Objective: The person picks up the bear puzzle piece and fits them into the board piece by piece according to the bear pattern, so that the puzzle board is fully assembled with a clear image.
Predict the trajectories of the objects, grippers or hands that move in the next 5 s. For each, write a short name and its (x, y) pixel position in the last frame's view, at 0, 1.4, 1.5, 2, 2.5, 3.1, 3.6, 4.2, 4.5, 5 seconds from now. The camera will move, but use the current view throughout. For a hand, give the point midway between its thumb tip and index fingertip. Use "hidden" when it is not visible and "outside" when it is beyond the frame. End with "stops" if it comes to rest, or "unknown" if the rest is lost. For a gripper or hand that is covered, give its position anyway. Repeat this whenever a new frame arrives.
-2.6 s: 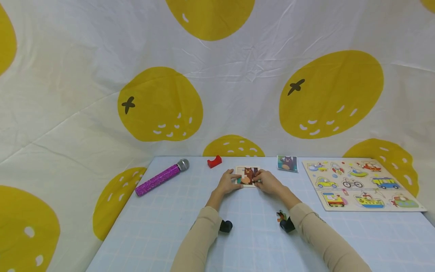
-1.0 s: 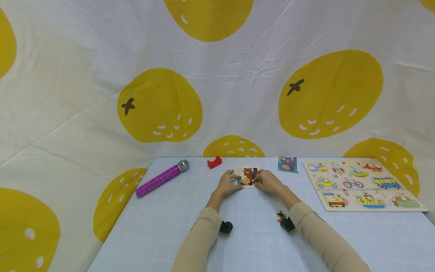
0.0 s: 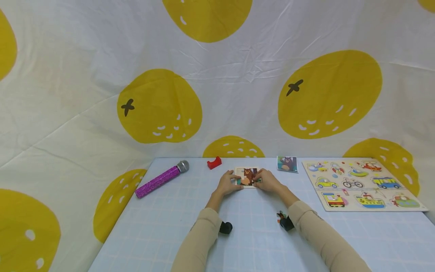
right hand: (254, 185) (252, 185) (251, 185) (254, 182) (255, 183) (258, 184) (260, 183) (259, 183) (263, 183) (288, 199)

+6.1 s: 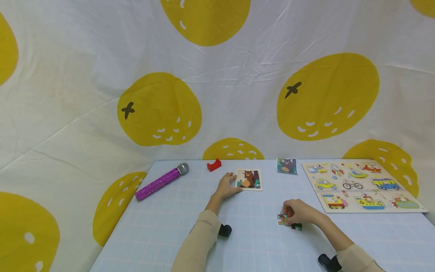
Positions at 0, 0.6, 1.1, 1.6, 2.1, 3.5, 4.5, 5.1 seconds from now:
yellow-green and brown puzzle piece: (283, 218) (278, 194) (268, 172) (262, 165) (260, 162) (250, 164) (240, 172) (240, 173)
right hand: (285, 222) (279, 192) (270, 171) (266, 161) (264, 159) (248, 164) (239, 176) (239, 176)

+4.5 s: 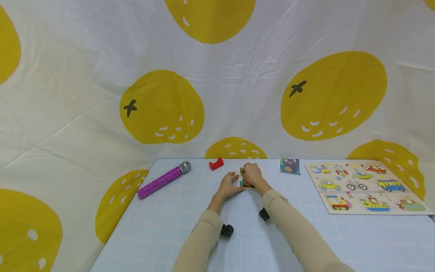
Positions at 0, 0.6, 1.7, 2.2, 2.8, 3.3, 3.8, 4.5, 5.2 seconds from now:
right hand: (241, 176) (241, 175) (242, 176) (243, 178) (245, 177) (260, 174) (286, 188) (297, 218) (303, 229)

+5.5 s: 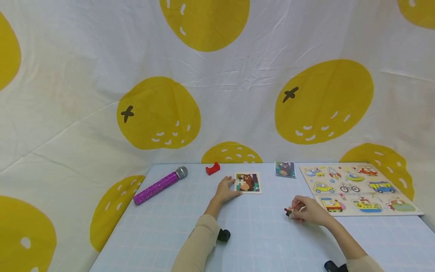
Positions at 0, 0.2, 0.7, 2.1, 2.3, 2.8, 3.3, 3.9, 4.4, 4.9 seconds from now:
green, teal and red-brown puzzle piece: (289, 212) (284, 197) (274, 173) (268, 163) (268, 163) (268, 163) (267, 163) (265, 161) (260, 164) (244, 179)
right hand: (292, 215) (286, 198) (275, 174) (271, 164) (271, 165) (271, 165) (270, 164) (267, 162) (260, 161) (246, 174)

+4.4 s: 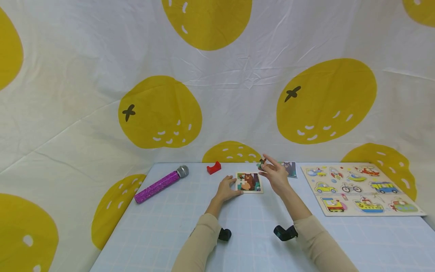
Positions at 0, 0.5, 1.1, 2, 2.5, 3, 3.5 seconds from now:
green, teal and red-brown puzzle piece: (262, 164) (245, 178) (240, 181) stops
right hand: (261, 161) (247, 174) (242, 180) (242, 184) (246, 188) (246, 187) (249, 186)

